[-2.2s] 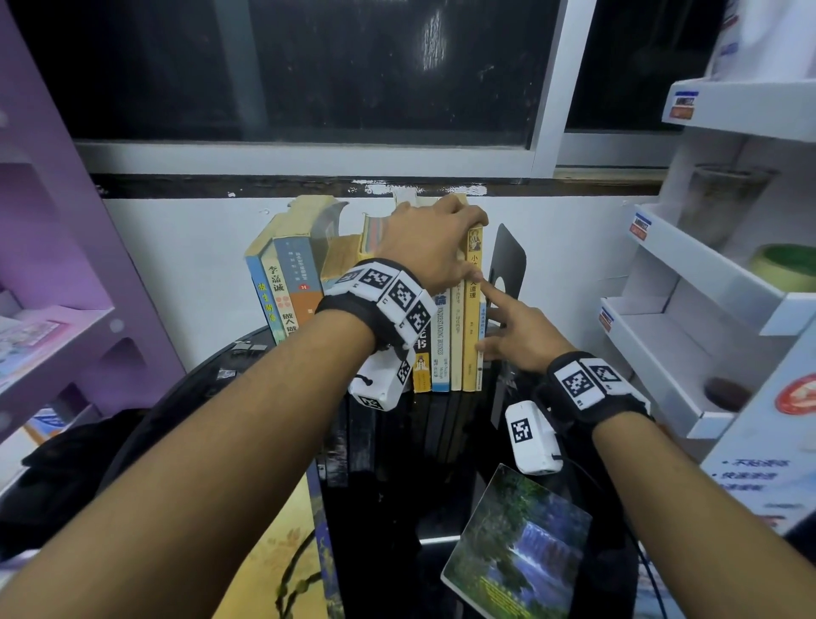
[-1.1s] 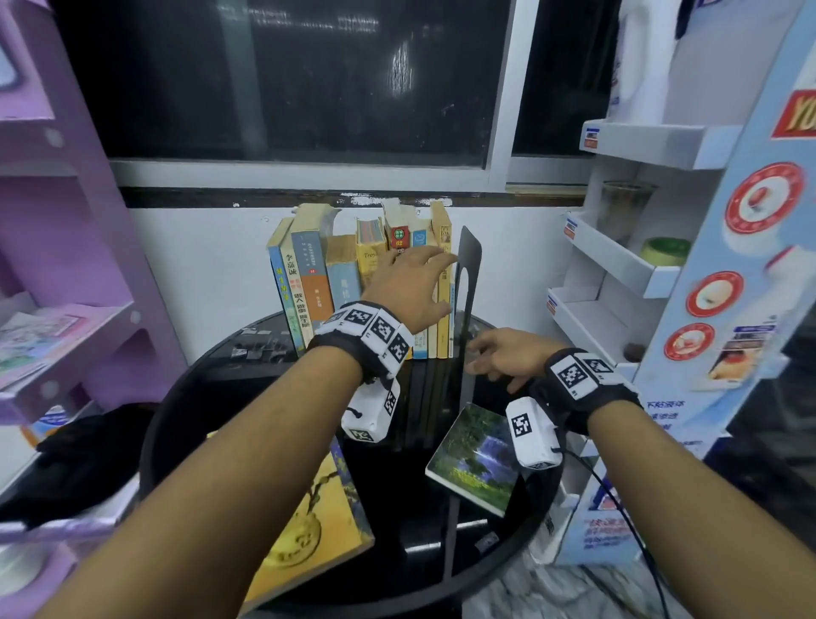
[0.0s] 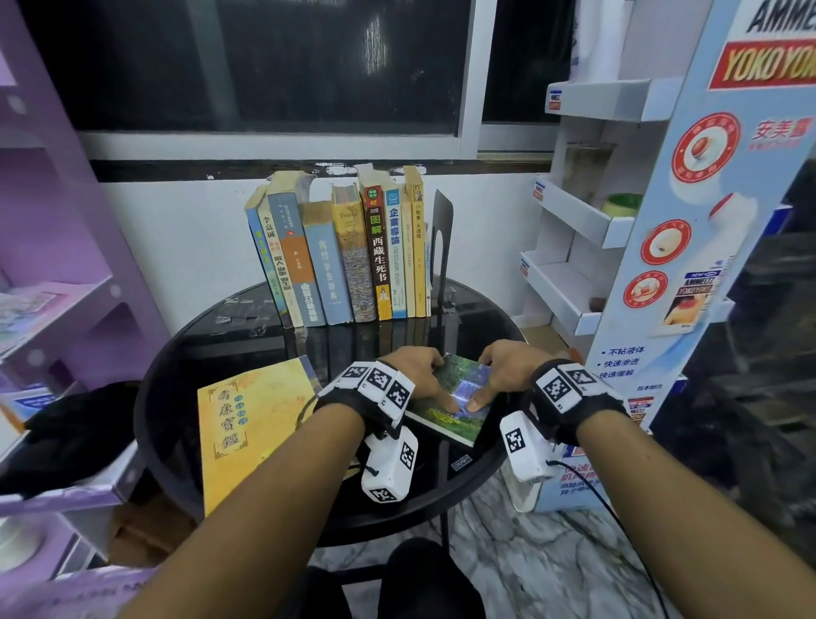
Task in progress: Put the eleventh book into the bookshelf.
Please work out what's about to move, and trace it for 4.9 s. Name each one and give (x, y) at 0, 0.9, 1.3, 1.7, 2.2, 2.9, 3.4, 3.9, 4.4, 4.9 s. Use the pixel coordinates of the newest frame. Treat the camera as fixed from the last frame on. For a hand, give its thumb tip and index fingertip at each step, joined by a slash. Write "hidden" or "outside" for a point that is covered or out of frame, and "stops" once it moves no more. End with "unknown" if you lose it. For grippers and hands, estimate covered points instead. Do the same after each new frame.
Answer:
small green book with waterfall cover: (456, 398) (447, 359) (433, 330) (419, 318) (452, 303) (452, 268) (438, 269) (433, 278) stops
left hand: (456, 409)/(438, 362) (438, 366)/(434, 327) (413, 338)/(416, 301) (406, 330)/(400, 287) (422, 265)/(423, 235) (435, 229)/(436, 187) (422, 231)/(421, 181) stops
right hand: (466, 409)/(481, 381) (459, 370)/(468, 335) (444, 308)/(442, 283) (427, 303)/(422, 260) (463, 291)/(451, 254) (456, 259)/(454, 229) (435, 269)/(434, 234) (427, 282)/(425, 240) (428, 291)/(423, 242) (427, 287)/(425, 247)

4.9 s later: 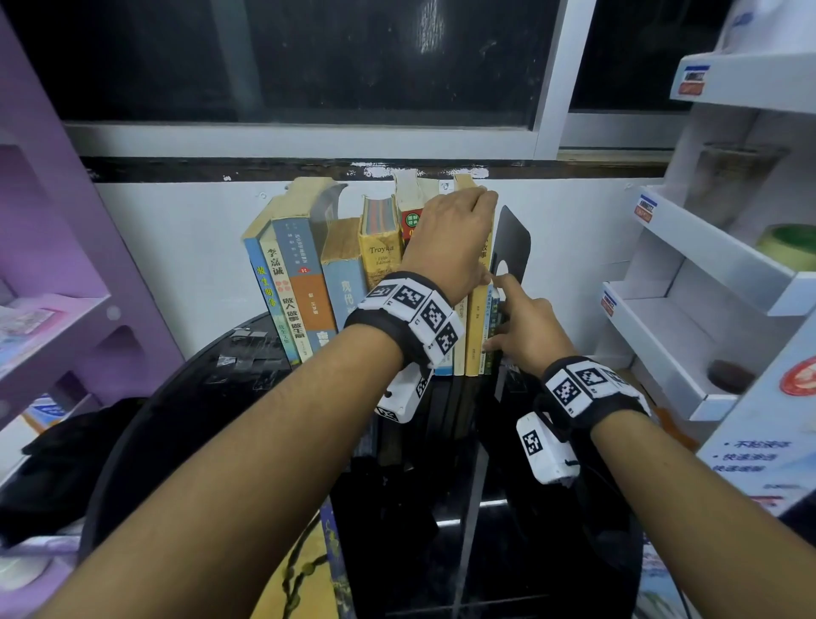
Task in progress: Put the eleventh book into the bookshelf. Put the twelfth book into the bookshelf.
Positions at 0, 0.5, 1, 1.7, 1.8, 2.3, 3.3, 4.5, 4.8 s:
small green book with waterfall cover: (492, 327) (495, 327) (493, 334) (492, 350) stops
large yellow book with dark blue spine: (309, 572) (309, 572) (309, 572) (309, 572) (309, 572) (278, 565) (290, 474) (390, 422) (430, 418)
left hand: (489, 273)/(488, 196) (489, 274)/(497, 188) (439, 315)/(457, 254) (296, 443)/(281, 404) (279, 459)/(260, 422) (240, 524)/(221, 466) (255, 429)/(248, 361) (375, 350)/(364, 293) (431, 339)/(411, 287)
right hand: (484, 341)/(485, 287) (487, 345)/(487, 268) (488, 342)/(493, 283) (333, 443)/(364, 396) (314, 463)/(354, 420) (257, 550)/(305, 487) (287, 459)/(330, 330) (399, 420)/(391, 295) (459, 401)/(453, 296)

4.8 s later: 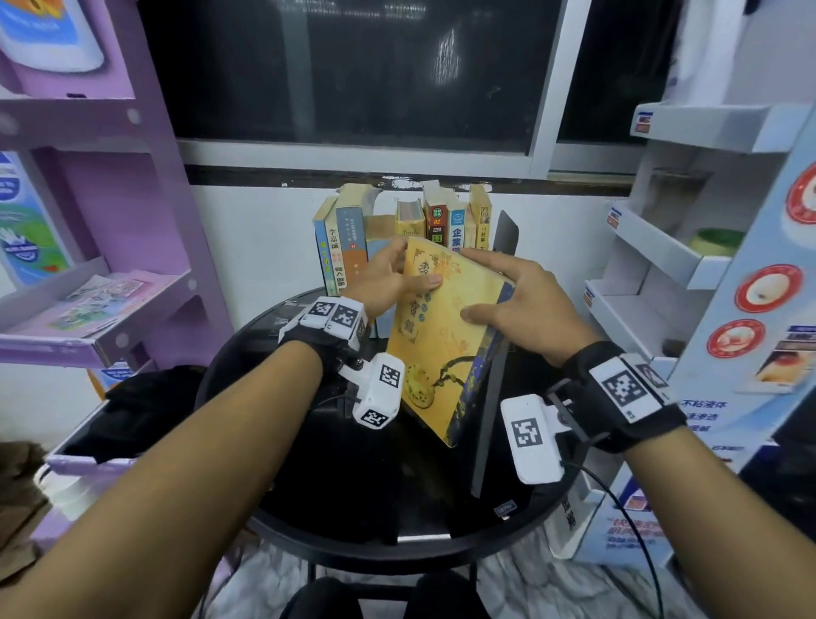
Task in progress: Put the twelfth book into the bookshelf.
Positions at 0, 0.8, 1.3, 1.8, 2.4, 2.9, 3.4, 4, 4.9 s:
large yellow book with dark blue spine: (441, 336) (560, 295) (553, 269) (538, 249) (514, 227) (518, 213) (554, 150) (518, 207) (503, 249)
left hand: (444, 281)/(431, 252) (482, 279)/(500, 263) (493, 289)/(504, 279) (484, 293)/(484, 287) (481, 293)/(483, 284) (482, 294)/(482, 286) (473, 292)/(486, 281) (469, 292)/(487, 278) (469, 264)/(488, 244)
right hand: (461, 311)/(459, 249) (574, 266)/(579, 214) (562, 251)/(569, 201) (545, 231)/(556, 183) (519, 220)/(533, 177) (532, 197)/(545, 153) (576, 124)/(604, 68) (537, 195)/(556, 151) (502, 233)/(511, 203)

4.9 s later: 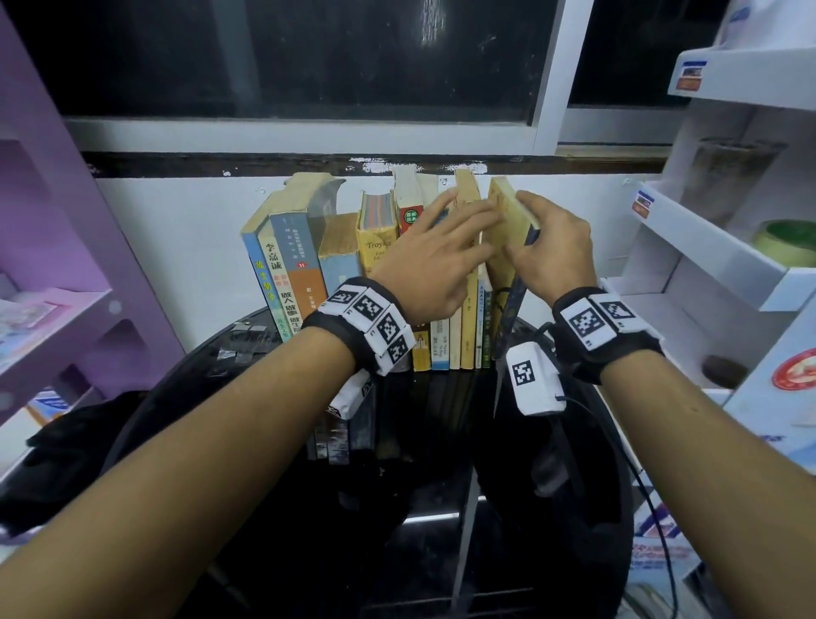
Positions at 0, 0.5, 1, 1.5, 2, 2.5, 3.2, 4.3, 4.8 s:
large yellow book with dark blue spine: (509, 265) (505, 269) (504, 273) (499, 279) (499, 285) (500, 285) (503, 280) (511, 284) (511, 286)
left hand: (461, 284)/(487, 254) (484, 259)/(482, 182) (481, 263)/(484, 186) (477, 265)/(482, 187) (473, 266)/(485, 193) (475, 264)/(490, 186) (394, 244)/(392, 176) (315, 262)/(292, 239) (322, 268)/(296, 236)
right hand: (506, 237)/(517, 195) (495, 265)/(508, 197) (496, 295)/(496, 205) (487, 293)/(485, 215) (493, 289)/(485, 226) (483, 289)/(488, 222) (474, 285)/(511, 208) (470, 275)/(509, 233) (475, 276)/(507, 238)

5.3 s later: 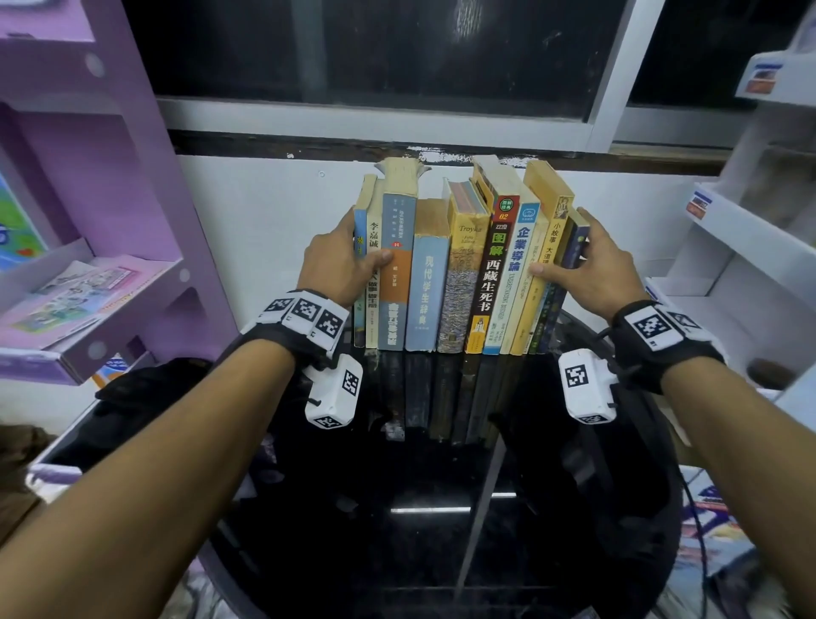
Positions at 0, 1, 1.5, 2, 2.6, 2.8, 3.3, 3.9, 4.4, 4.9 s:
large yellow book with dark blue spine: (565, 276) (566, 275) (573, 257) stops
left hand: (388, 247)/(367, 225) (385, 248)/(358, 224) (376, 256)/(354, 216) (346, 204)/(340, 161) (365, 214)/(375, 193) (363, 223)/(372, 193) (362, 222)/(369, 182) (402, 220)/(398, 161) (415, 235)/(410, 180) (424, 234)/(424, 168)
right hand: (531, 262)/(566, 216) (536, 273)/(561, 229) (562, 267)/(587, 227) (401, 317)/(381, 254) (372, 353)/(346, 302) (377, 349)/(347, 300) (383, 336)/(345, 297) (411, 345)/(375, 301) (419, 343)/(386, 296) (441, 341)/(409, 298)

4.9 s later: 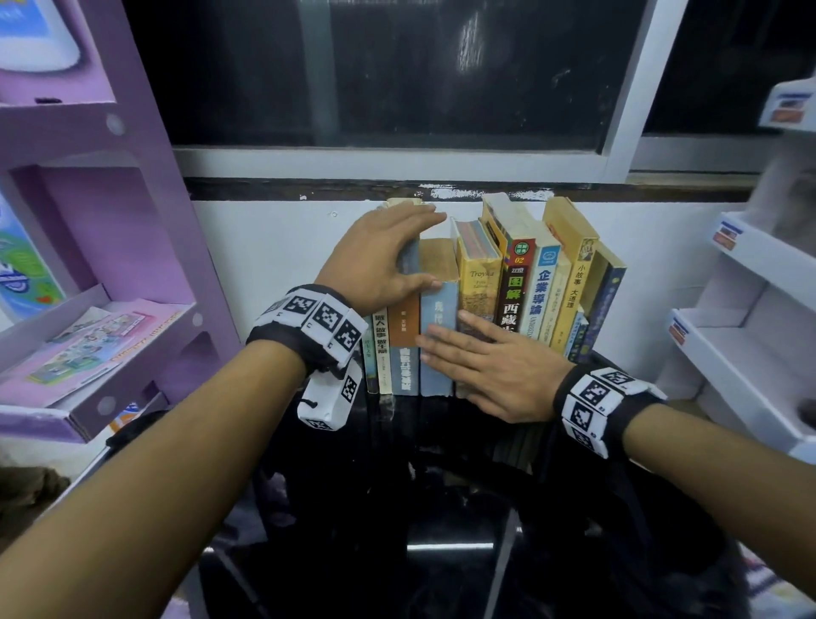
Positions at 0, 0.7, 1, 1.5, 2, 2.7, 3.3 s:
left hand: (442, 281)/(439, 214) (481, 291)/(492, 239) (484, 286)/(490, 232) (543, 270)/(538, 215) (545, 272)/(544, 229) (581, 273)/(596, 216) (578, 269)/(599, 210)
right hand: (462, 391)/(426, 345) (482, 398)/(448, 342) (488, 394)/(451, 346) (516, 409)/(480, 358) (521, 409)/(479, 357) (547, 412)/(506, 355) (544, 409)/(504, 354)

